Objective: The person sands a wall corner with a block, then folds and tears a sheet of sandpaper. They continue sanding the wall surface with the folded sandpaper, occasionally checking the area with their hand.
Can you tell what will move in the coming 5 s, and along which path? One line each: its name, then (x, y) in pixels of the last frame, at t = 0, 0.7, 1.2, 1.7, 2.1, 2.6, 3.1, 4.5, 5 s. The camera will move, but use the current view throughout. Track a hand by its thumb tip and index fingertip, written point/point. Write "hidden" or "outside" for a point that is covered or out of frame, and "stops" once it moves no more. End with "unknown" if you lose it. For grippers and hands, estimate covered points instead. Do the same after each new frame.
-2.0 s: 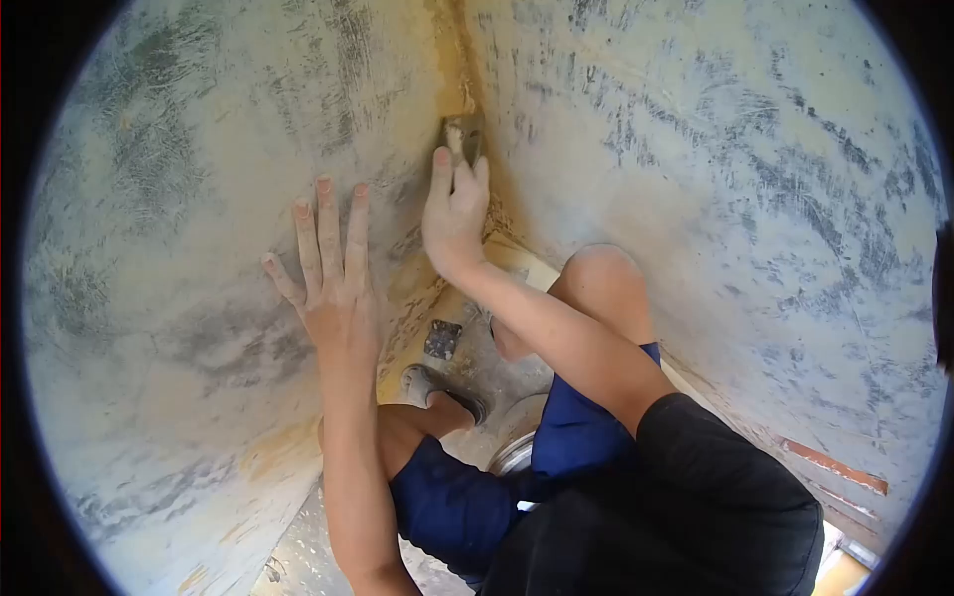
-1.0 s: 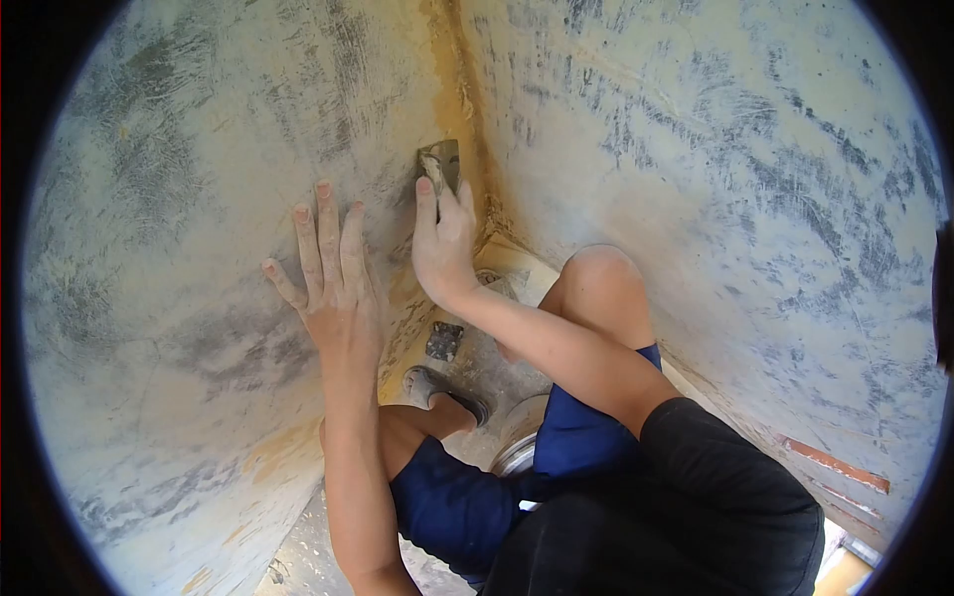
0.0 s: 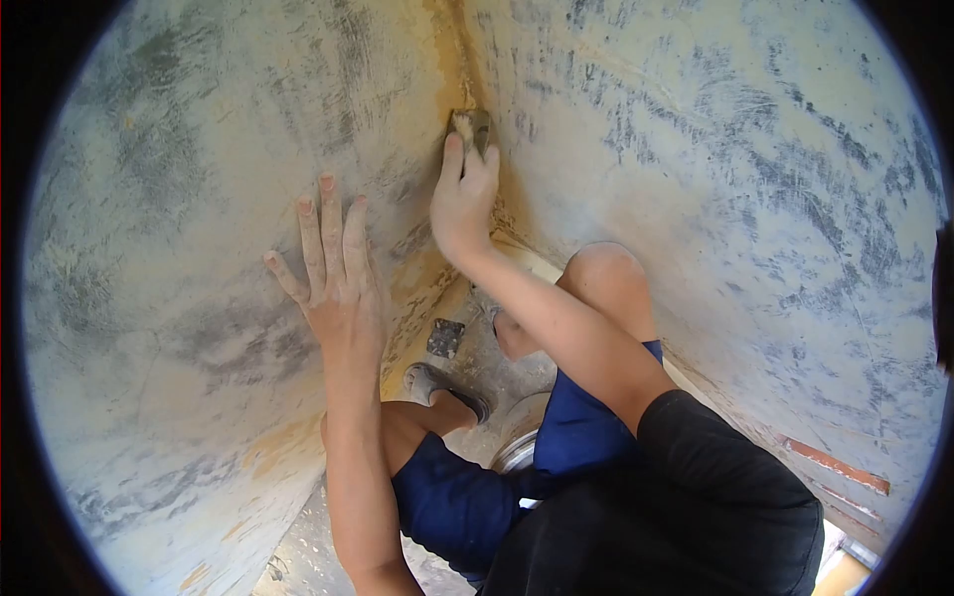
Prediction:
folded piece of sandpaper: (470, 131) (447, 152) (469, 133) (464, 135) (455, 145) (462, 138) (449, 145) (473, 129) (435, 150)
right hand: (443, 145)/(449, 129) (440, 153)/(444, 133) (442, 147)/(445, 134) (436, 153)/(441, 136) (434, 157)/(439, 134) (437, 154)/(447, 126) (426, 162)/(432, 135) (439, 147)/(445, 124) (426, 158)/(432, 133)

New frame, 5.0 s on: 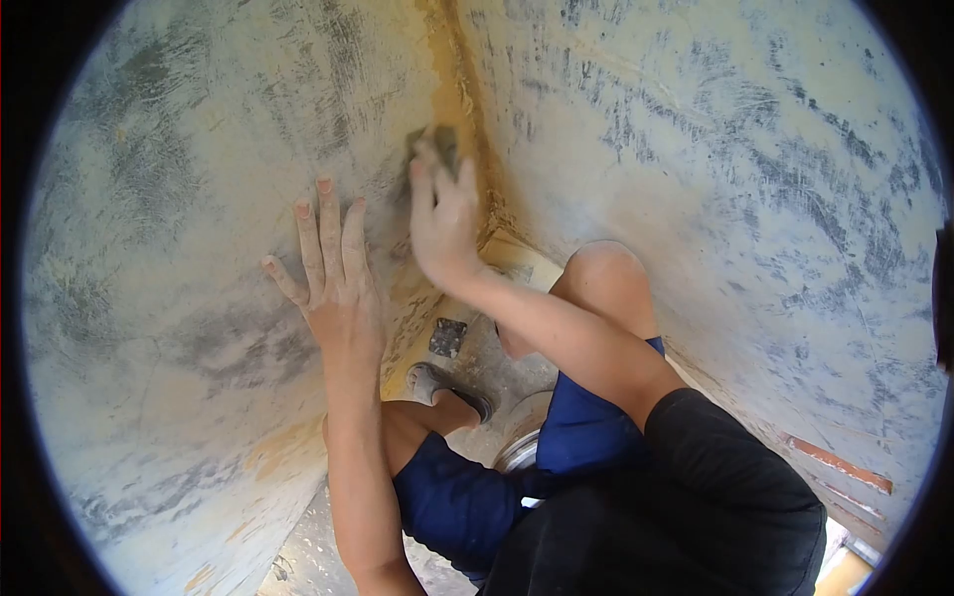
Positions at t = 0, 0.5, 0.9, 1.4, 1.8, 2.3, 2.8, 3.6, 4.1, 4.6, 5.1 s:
folded piece of sandpaper: (432, 150) (429, 164) (465, 168) (420, 269) (386, 288) (334, 319) (356, 388) (327, 450) (319, 485) (294, 486) (274, 464)
right hand: (423, 159)/(430, 133) (432, 164)/(435, 141) (460, 174)/(458, 179) (419, 228)/(396, 243) (388, 278)/(366, 274) (356, 313)/(347, 313) (354, 383)/(360, 370) (301, 442)/(296, 425) (316, 480)/(324, 467) (290, 478)/(293, 472) (272, 459)/(270, 454)

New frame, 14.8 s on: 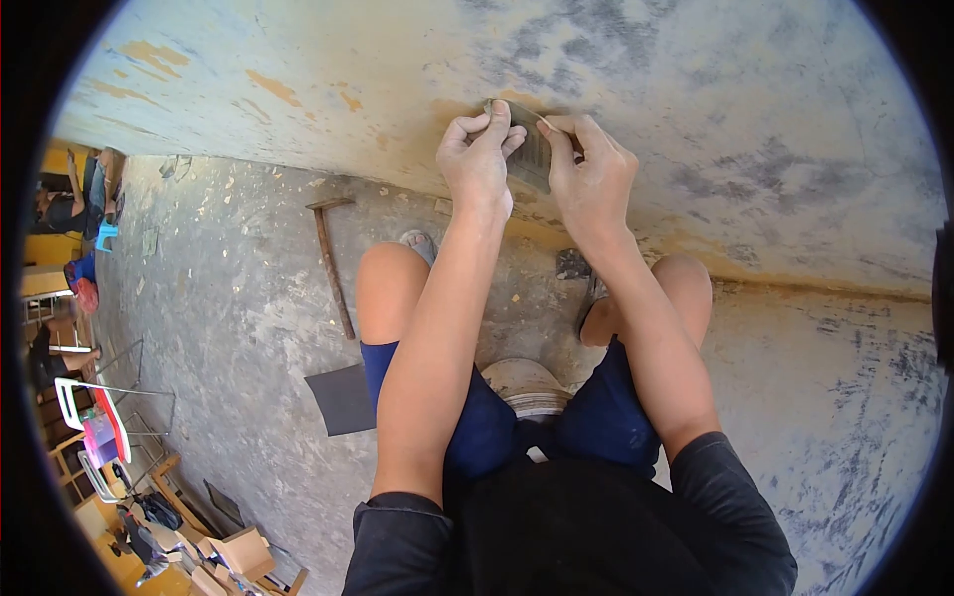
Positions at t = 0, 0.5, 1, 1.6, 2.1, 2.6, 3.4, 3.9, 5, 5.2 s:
folded piece of sandpaper: (526, 145) (533, 149) (548, 151) (524, 145) (515, 141) (512, 138) (513, 158) (498, 157) (532, 138) (529, 139)
left hand: (505, 106)/(497, 120) (508, 105)/(500, 120) (521, 108)/(512, 124) (505, 101)/(497, 117) (500, 96)/(491, 116) (490, 91)/(484, 110) (500, 157)/(495, 147) (469, 169)/(473, 160) (518, 114)/(506, 118) (513, 109)/(501, 113)
right hand: (556, 126)/(555, 124) (558, 129)/(558, 127) (567, 129)/(565, 127) (556, 127)/(556, 128) (548, 120)/(548, 120) (544, 118)/(544, 118) (540, 163)/(527, 146) (543, 166)/(542, 155) (551, 146)/(556, 145) (554, 140)/(558, 142)

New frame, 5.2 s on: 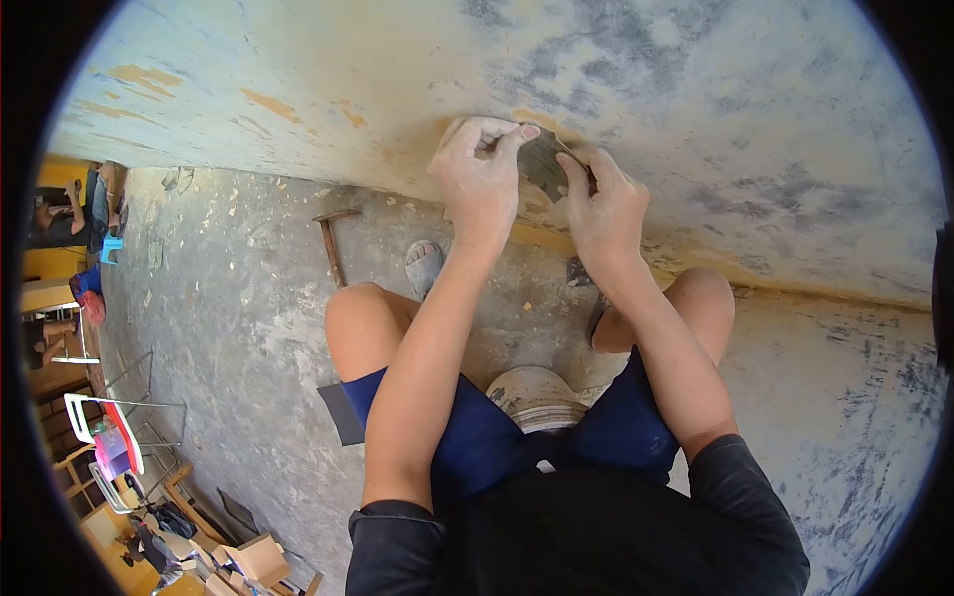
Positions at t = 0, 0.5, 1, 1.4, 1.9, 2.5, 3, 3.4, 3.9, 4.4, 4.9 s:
folded piece of sandpaper: (543, 159) (536, 160) (524, 155) (530, 156) (535, 159) (555, 167) (544, 161) (540, 162) (538, 163) (560, 173) (559, 172)
right hand: (569, 160)/(572, 161) (563, 152)/(566, 154) (555, 147)/(558, 150) (560, 145)/(565, 146) (564, 150)/(566, 152) (581, 156)/(584, 158) (577, 147)/(580, 150) (575, 150)/(578, 152) (571, 153)/(572, 154) (584, 161)/(584, 162) (590, 159)/(590, 159)

